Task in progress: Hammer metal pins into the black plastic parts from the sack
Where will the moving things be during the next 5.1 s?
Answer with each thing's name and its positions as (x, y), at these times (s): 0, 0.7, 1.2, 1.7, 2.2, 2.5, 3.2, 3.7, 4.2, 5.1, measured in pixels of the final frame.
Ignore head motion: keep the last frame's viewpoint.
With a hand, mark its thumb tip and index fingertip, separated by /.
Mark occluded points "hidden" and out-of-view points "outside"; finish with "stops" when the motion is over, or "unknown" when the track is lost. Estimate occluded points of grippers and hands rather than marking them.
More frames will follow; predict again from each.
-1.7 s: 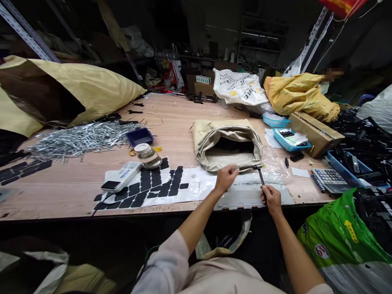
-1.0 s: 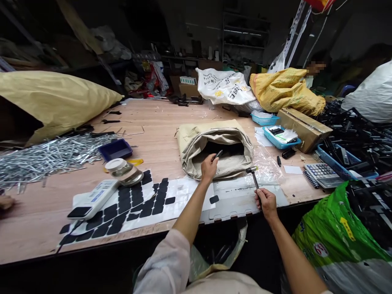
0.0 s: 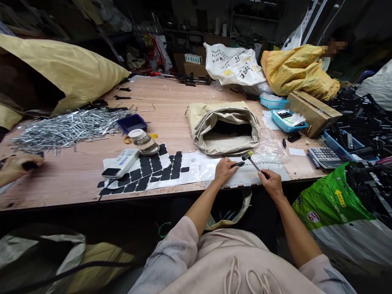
small hammer: (254, 165) (254, 162) (260, 155) (259, 155) (260, 155) (260, 155) (255, 162) (250, 164) (259, 157) (258, 156)
black plastic part: (238, 164) (238, 164) (237, 191) hidden hidden hidden hidden hidden hidden hidden
black plastic part: hidden hidden hidden hidden hidden (236, 156) (236, 161) (236, 161) (238, 169) hidden
left hand: (237, 166)/(238, 163) (237, 166)/(238, 163) (237, 192)/(238, 188) (232, 139)/(230, 137) (228, 133)/(227, 131) (233, 158)/(235, 155) (237, 163)/(238, 160) (237, 163)/(238, 160) (239, 174)/(239, 170) (224, 138)/(224, 137)
right hand: (259, 172)/(257, 172) (257, 168)/(257, 169) (261, 161)/(260, 164) (260, 162)/(259, 165) (262, 161)/(260, 165) (262, 161)/(260, 165) (259, 168)/(258, 169) (254, 169)/(253, 169) (261, 162)/(260, 165) (260, 162)/(259, 166)

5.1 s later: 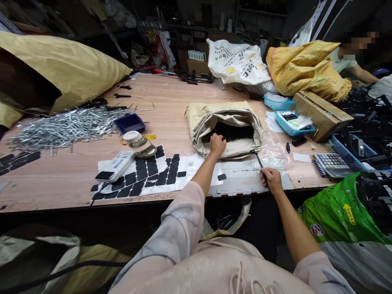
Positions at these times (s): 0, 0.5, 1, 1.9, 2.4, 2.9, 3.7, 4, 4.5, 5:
small hammer: (260, 163) (260, 163) (253, 170) (258, 165) (258, 165) (256, 163) (256, 165) (255, 166) (251, 171) (251, 167)
black plastic part: hidden (235, 158) (235, 169) (235, 169) hidden hidden hidden hidden hidden hidden
left hand: (225, 141)/(225, 139) (234, 160)/(235, 156) (235, 171)/(237, 169) (235, 171)/(236, 169) (235, 215)/(236, 208) (223, 140)/(220, 138) (235, 170)/(236, 167) stops
right hand: (262, 168)/(261, 173) (263, 169)/(261, 172) (258, 177)/(257, 178) (259, 172)/(258, 174) (259, 170)/(258, 173) (258, 170)/(257, 174) (257, 170)/(257, 175) (257, 173)/(256, 175) (256, 177)/(254, 178) (255, 174)/(255, 175)

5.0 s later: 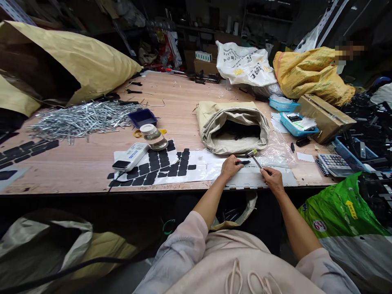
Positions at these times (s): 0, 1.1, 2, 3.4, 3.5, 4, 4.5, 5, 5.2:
small hammer: (257, 163) (262, 160) stops
black plastic part: hidden hidden (242, 163) (244, 179) (243, 199) hidden hidden hidden hidden
left hand: (242, 165)/(242, 163) (228, 138)/(225, 133) (243, 164)/(244, 161) (245, 182)/(246, 178) (243, 199)/(244, 195) (247, 161)/(248, 162) (234, 137)/(233, 136) (245, 162)/(244, 160) (245, 162)/(245, 159)

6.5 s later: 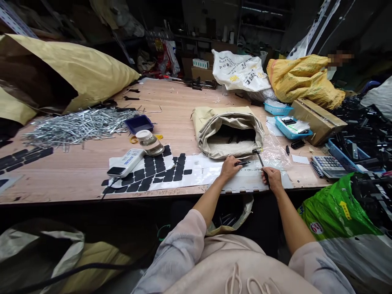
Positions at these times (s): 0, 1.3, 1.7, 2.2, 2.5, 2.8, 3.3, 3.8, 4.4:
small hammer: (262, 162) (260, 162) (260, 163) (258, 167) (254, 170) (252, 170) (262, 163) stops
left hand: (241, 166)/(243, 163) (230, 141)/(228, 142) (239, 168)/(241, 165) (239, 168)/(241, 166) (239, 168)/(241, 166) (239, 168)/(241, 166) (242, 178)/(243, 175) (238, 208)/(240, 202) (239, 140)/(237, 142)
right hand: (262, 168)/(261, 171) (262, 167)/(261, 171) (262, 168)/(260, 172) (261, 173)/(259, 174) (259, 176)/(257, 176) (256, 176)/(255, 176) (264, 170)/(262, 173) stops

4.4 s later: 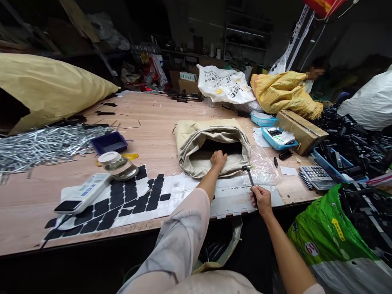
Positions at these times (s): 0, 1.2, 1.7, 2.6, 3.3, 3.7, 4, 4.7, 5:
small hammer: (251, 178) (244, 186) (239, 187) (249, 178) (250, 177) (250, 177) (248, 180) (239, 185) (239, 186)
left hand: (226, 154)/(225, 156) (227, 185)/(228, 182) (227, 185)/(228, 182) (224, 241)/(229, 236) (213, 155)/(213, 155) (226, 181)/(226, 178) (226, 185)/(226, 182) stops
right hand: (252, 186)/(251, 190) (249, 193)/(247, 194) (245, 194)/(244, 194) (251, 186)/(250, 189) (252, 185)/(250, 190) (252, 185)/(251, 189) (249, 188)/(249, 192) (243, 192)/(242, 192) (243, 192)/(243, 193)

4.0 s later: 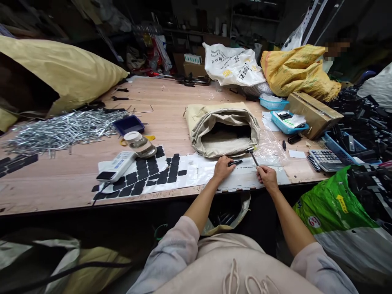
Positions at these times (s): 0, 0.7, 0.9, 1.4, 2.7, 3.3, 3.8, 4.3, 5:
small hammer: (255, 160) (247, 164) (246, 165) (254, 160) (254, 158) (252, 160) (245, 164) (245, 164) (254, 159)
black plastic part: (235, 163) (234, 162) (234, 162) (236, 203) hidden hidden hidden hidden hidden
left hand: (234, 165)/(234, 162) (234, 164)/(235, 162) (234, 165)/(235, 162) (234, 203)/(235, 198) (221, 136)/(221, 135) (232, 163)/(233, 159) (232, 163)/(233, 160) (232, 163)/(233, 161) (221, 208)/(225, 203)
right hand: (257, 167)/(256, 170) (251, 170)/(249, 170) (251, 171)/(250, 171) (255, 165)/(255, 169) (255, 164)/(254, 169) (254, 166)/(253, 169) (250, 171)/(249, 171) (249, 170)/(249, 170) (255, 165)/(254, 167)

